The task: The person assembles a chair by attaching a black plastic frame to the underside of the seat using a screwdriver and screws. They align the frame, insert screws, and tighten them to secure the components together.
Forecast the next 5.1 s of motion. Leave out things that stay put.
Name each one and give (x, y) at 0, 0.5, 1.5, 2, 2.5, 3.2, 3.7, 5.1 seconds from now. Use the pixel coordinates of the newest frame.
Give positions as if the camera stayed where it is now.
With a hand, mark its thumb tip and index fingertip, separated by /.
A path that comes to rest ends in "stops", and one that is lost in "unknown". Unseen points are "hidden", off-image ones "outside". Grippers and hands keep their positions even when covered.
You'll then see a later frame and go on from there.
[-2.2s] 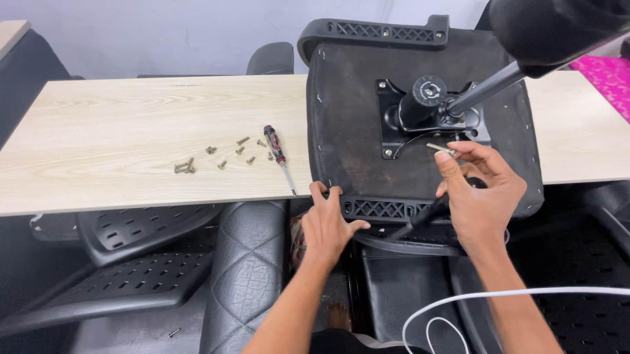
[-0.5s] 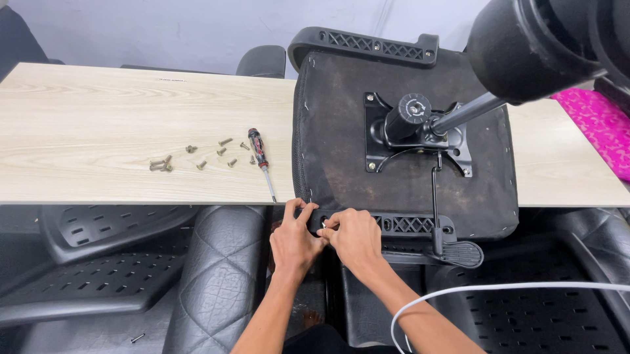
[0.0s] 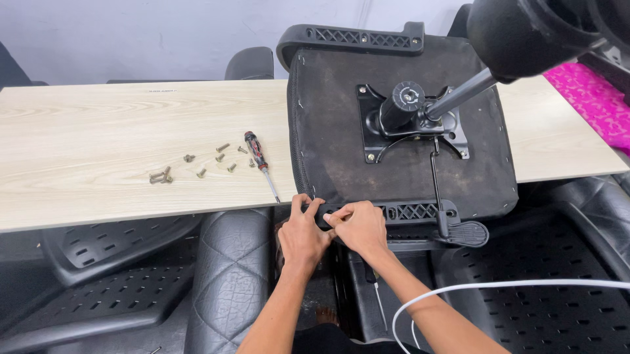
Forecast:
black-handled screwdriver: (372, 277) (370, 283) (374, 256) (377, 239) (373, 207) (362, 202) (368, 201) (354, 210)
left hand: (337, 231)/(320, 204) (335, 231)/(321, 203) (326, 224)/(319, 201) (342, 235)/(315, 201) (341, 233)/(317, 201) (341, 234)/(316, 201) (343, 232)/(316, 198) (334, 219)/(321, 214)
right hand: (327, 218)/(333, 218) (324, 215)/(342, 223) (319, 219)/(335, 222) (416, 170)/(406, 199) (384, 166)/(378, 195) (371, 191)/(384, 182) (364, 202)/(388, 178) (347, 216)/(363, 197)

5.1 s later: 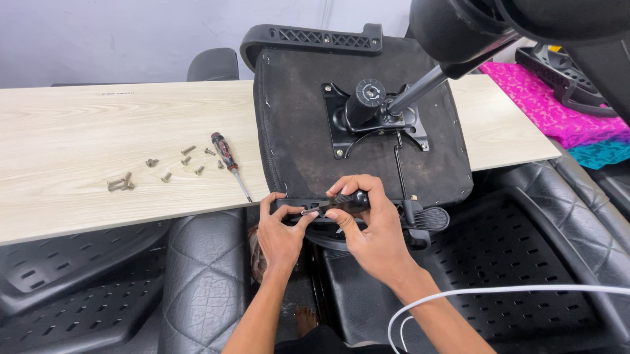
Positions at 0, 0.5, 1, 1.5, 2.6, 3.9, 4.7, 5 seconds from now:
black-handled screwdriver: (337, 205) (330, 198) (327, 200) (321, 203) (341, 193) (342, 197) (326, 198) (327, 195)
left hand: (315, 216)/(302, 212) (316, 216)/(301, 210) (320, 227)/(297, 198) (318, 219)/(292, 199) (317, 221)/(296, 198) (318, 219)/(294, 198) (309, 218)/(295, 196) (312, 220)/(294, 197)
right hand: (330, 211)/(345, 192) (322, 206)/(332, 185) (309, 212)/(324, 186) (305, 214)/(315, 192) (323, 202)/(350, 176) (333, 206)/(348, 187) (316, 208)/(325, 186) (319, 206)/(327, 183)

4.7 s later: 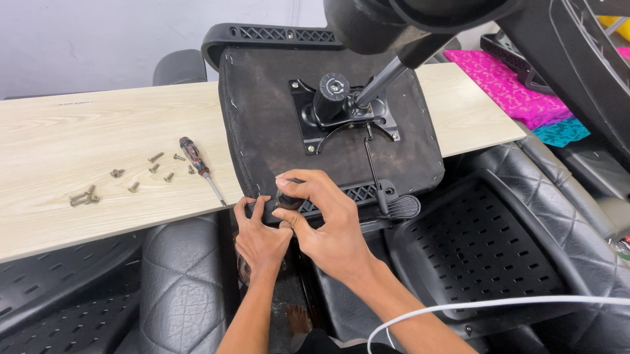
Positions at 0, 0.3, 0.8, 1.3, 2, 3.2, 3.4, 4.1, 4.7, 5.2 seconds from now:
black-handled screwdriver: (287, 201) (290, 198) (291, 197) (294, 193) (295, 191) (290, 194) (287, 193) (300, 192) (286, 194) (280, 199)
metal screw: hidden hidden hidden (279, 212) (275, 213) (280, 220) (281, 221) (275, 223) (269, 231) (266, 233)
right hand: (279, 212)/(285, 189) (282, 210)/(287, 186) (284, 207)/(289, 182) (286, 206)/(295, 177) (271, 202)/(291, 172) (284, 214)/(296, 179) (282, 208)/(286, 174) (284, 189)/(297, 161) (282, 204)/(290, 169) (273, 212)/(283, 179)

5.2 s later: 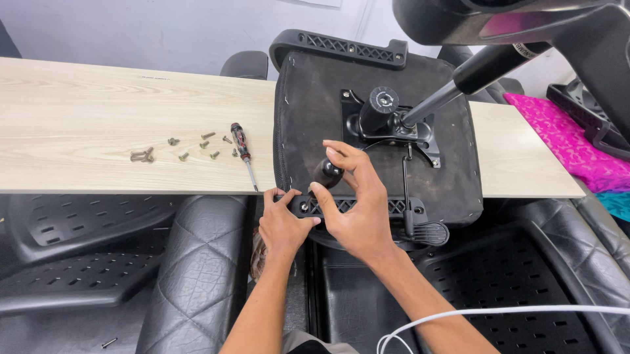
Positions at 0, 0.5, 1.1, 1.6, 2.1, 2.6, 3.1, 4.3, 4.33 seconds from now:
black-handled screwdriver: (324, 178) (337, 183) (329, 184) (324, 186) (329, 194) (332, 190) (325, 188) (332, 189) (334, 188)
right hand: (314, 189)/(332, 159) (319, 183)/(348, 157) (325, 202)/(344, 170) (318, 205)/(333, 175) (316, 198)/(339, 173) (315, 187)/(342, 169) (314, 206)/(336, 171) (321, 197)/(340, 168) (322, 193)/(342, 167)

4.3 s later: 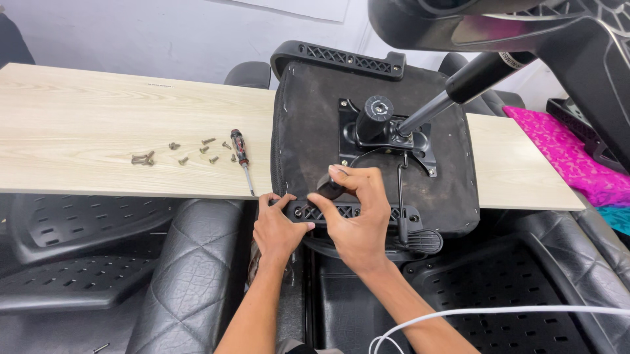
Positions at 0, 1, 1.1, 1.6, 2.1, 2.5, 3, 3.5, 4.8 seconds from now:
black-handled screwdriver: (325, 189) (328, 186) (317, 187) (318, 200) (313, 205) (312, 203) (321, 192) (312, 192) (313, 194)
left hand: (313, 227)/(293, 199) (313, 227)/(292, 199) (313, 226)/(293, 200) (312, 226)/(292, 199) (311, 226)/(292, 199) (303, 217)/(293, 195) (312, 226)/(291, 198) (312, 225)/(291, 197) (308, 218)/(291, 197)
right hand: (314, 194)/(333, 168) (313, 194)/(334, 166) (311, 203)/(323, 173) (315, 208)/(329, 190) (305, 221)/(313, 195) (308, 220)/(317, 193) (305, 206)/(319, 181) (313, 212)/(313, 179) (307, 219)/(319, 175)

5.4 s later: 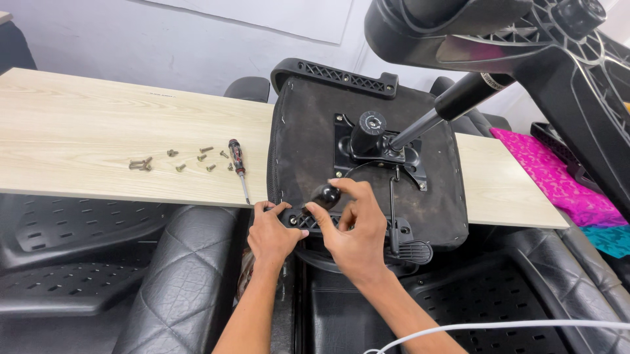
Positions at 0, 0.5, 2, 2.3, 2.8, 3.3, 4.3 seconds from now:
black-handled screwdriver: (321, 200) (336, 207) (264, 157) (229, 162) (219, 157) (228, 167) (228, 167)
red patterned screwdriver: (240, 170) (240, 170) (240, 170) (240, 170) (240, 170) (257, 157) (337, 222)
left hand: (306, 235)/(287, 206) (305, 235)/(287, 207) (318, 220)/(295, 204) (306, 215)/(291, 201) (310, 216)/(296, 204) (315, 231)/(302, 203) (320, 237)/(305, 207)
right hand: (313, 206)/(334, 180) (328, 210)/(351, 191) (256, 154)/(266, 150) (233, 172)/(236, 162) (231, 182)/(227, 170) (254, 169)/(269, 157) (332, 230)/(340, 247)

